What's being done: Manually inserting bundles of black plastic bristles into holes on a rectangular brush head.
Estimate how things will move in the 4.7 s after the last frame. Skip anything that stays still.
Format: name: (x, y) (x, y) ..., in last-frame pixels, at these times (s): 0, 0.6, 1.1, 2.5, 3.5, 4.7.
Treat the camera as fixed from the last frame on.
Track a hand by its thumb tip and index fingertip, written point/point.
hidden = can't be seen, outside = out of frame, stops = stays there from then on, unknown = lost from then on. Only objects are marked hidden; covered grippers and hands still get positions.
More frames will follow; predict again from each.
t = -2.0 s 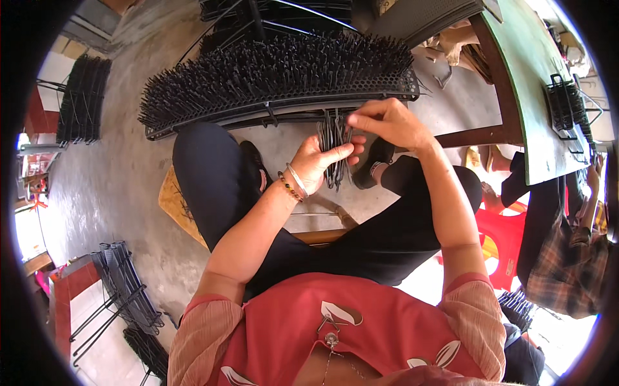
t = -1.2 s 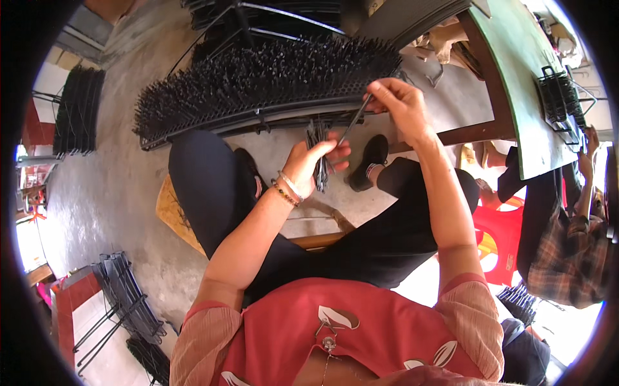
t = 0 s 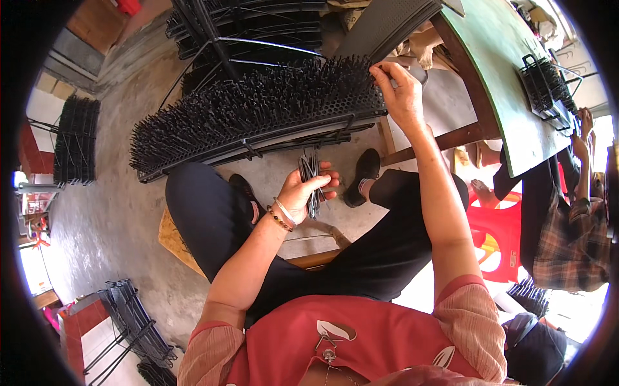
right hand: (375, 72)/(377, 68) (365, 74)/(368, 68) (361, 77)/(362, 72) unknown

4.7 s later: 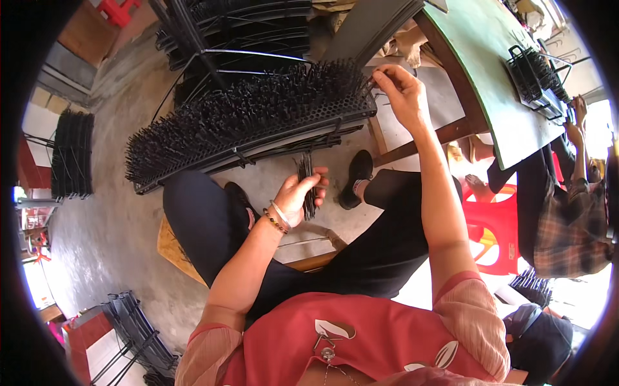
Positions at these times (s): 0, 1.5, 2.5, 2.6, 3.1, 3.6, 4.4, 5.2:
left hand: (314, 175)/(322, 171) (323, 183)/(331, 177) (326, 184)/(336, 179) (327, 184)/(337, 178) (317, 171)/(331, 165) (307, 168)/(319, 163) (318, 176)/(329, 174) (319, 176)/(329, 174)
right hand: (374, 77)/(374, 75) (355, 84)/(360, 78) (353, 83)/(357, 83) (351, 88)/(357, 85) (319, 146)/(321, 145) (355, 94)/(350, 95) (333, 85)/(329, 81) (327, 83)/(324, 79)

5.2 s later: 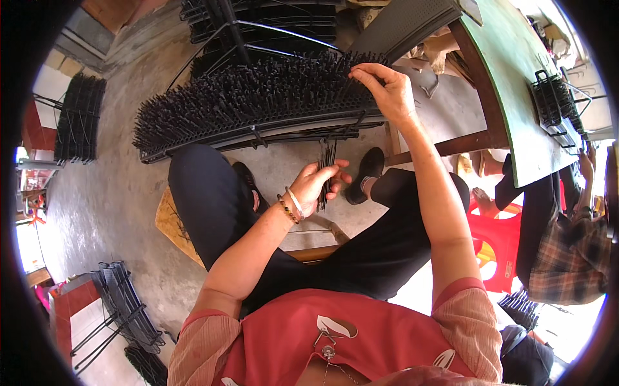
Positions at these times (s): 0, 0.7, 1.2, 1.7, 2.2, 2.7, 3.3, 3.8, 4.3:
left hand: (336, 167)/(346, 166) (334, 167)/(345, 166) (333, 167)/(345, 166) (335, 169)/(344, 167) (338, 170)/(346, 167) (339, 170)/(349, 166) (338, 169)/(349, 165) (341, 169)/(353, 162) (330, 158)/(347, 151)
right hand: (358, 74)/(355, 69) (358, 79)/(355, 72) (357, 80)/(355, 74) (346, 84)/(346, 75) (345, 85)/(345, 76) (345, 84)/(345, 76) (348, 84)/(349, 80) (342, 86)/(341, 79) (331, 130)/(335, 135)

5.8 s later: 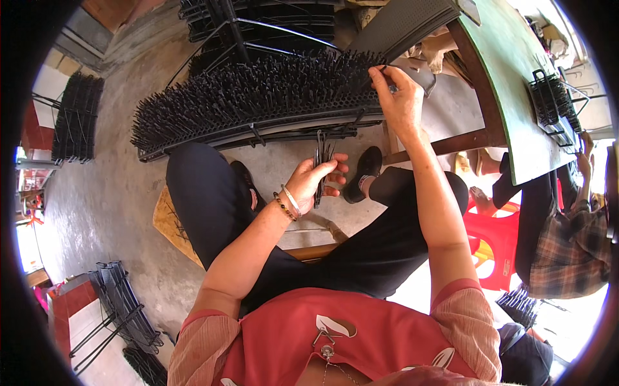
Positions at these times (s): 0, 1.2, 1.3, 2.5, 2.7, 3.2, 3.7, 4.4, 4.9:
left hand: (334, 162)/(345, 159) (328, 153)/(341, 153) (328, 152)/(341, 153) (322, 151)/(333, 153) (323, 153)/(333, 155) (323, 155)/(333, 156) (324, 155)/(334, 157) stops
right hand: (374, 71)/(378, 70) (330, 141)/(331, 141) (330, 139)/(332, 140) (363, 77)/(359, 76) (360, 77)/(358, 74) (357, 75)/(354, 71) (355, 77)/(353, 73) (352, 81)/(351, 76) (343, 88)/(339, 77)

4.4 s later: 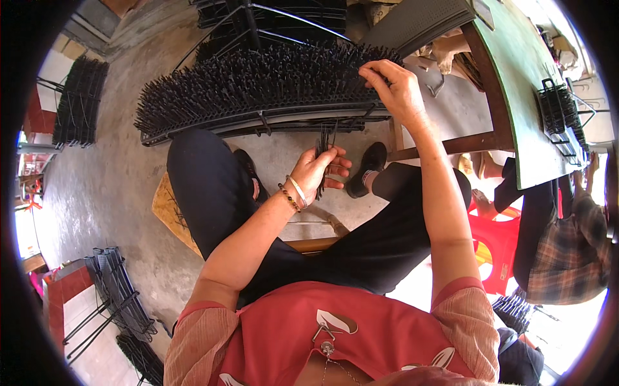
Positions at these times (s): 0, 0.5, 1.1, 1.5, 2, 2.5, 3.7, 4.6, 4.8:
right hand: (366, 74)/(365, 69) (356, 81)/(353, 69) (360, 88)/(360, 75) (363, 105)/(360, 104) (374, 77)/(378, 58) (367, 80)/(371, 62) (407, 69)/(406, 64) (389, 69)/(391, 63) (382, 74)/(384, 69)

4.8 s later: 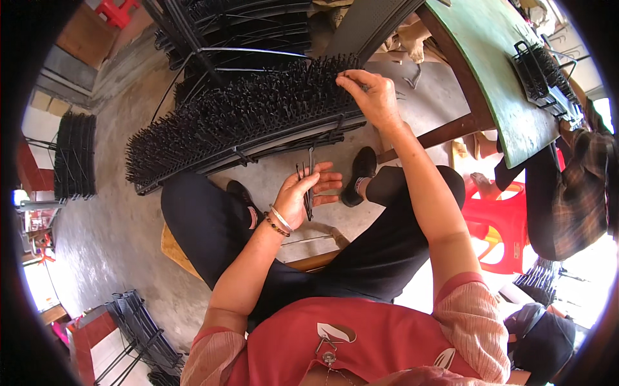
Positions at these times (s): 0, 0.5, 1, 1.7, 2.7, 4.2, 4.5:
bundle of black plastic bristles: (308, 186) (307, 187) (308, 188) (319, 181) stops
left hand: (317, 172)/(331, 165) (317, 172)/(330, 165) (319, 175)/(331, 167) (333, 167)/(344, 165) (329, 161)/(341, 159) stops
right hand: (342, 83)/(344, 77) (338, 94)/(335, 84) (344, 94)/(340, 87) (342, 94)/(336, 89) (340, 102)/(336, 91) (363, 72)/(368, 66) (357, 81)/(362, 73)

